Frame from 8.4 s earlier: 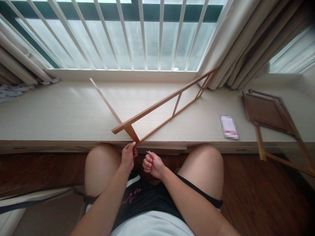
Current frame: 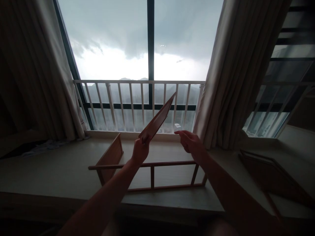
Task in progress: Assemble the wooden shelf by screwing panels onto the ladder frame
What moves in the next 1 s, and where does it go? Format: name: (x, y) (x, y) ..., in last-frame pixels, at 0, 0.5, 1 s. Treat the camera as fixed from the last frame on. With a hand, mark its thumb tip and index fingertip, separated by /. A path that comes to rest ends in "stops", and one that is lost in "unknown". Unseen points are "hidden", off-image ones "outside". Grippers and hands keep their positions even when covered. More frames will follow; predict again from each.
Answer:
wooden shelf panel: (157, 121) (157, 132) (157, 145)
left hand: (151, 138)/(150, 143) (154, 143)/(156, 137) (145, 162)/(151, 154)
right hand: (181, 133)/(176, 134) (157, 124)/(157, 133) (156, 137)/(157, 141)

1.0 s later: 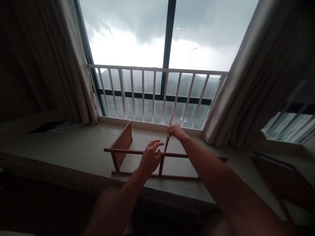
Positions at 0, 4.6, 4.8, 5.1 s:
wooden shelf panel: (168, 136) (160, 147) stops
right hand: (168, 127)/(169, 131) (159, 143)/(161, 148) stops

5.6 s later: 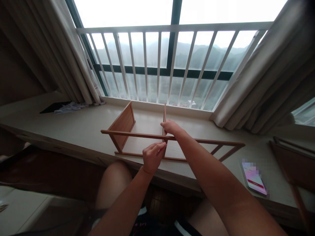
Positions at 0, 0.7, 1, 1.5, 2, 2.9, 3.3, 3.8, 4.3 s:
left hand: (164, 148)/(168, 146) (165, 144)/(168, 142) (164, 144)/(166, 140) (165, 140)/(164, 134) (165, 140)/(167, 134) (166, 132)/(165, 133) (166, 134)/(167, 133) (166, 135)/(169, 133) (167, 139)/(170, 132)

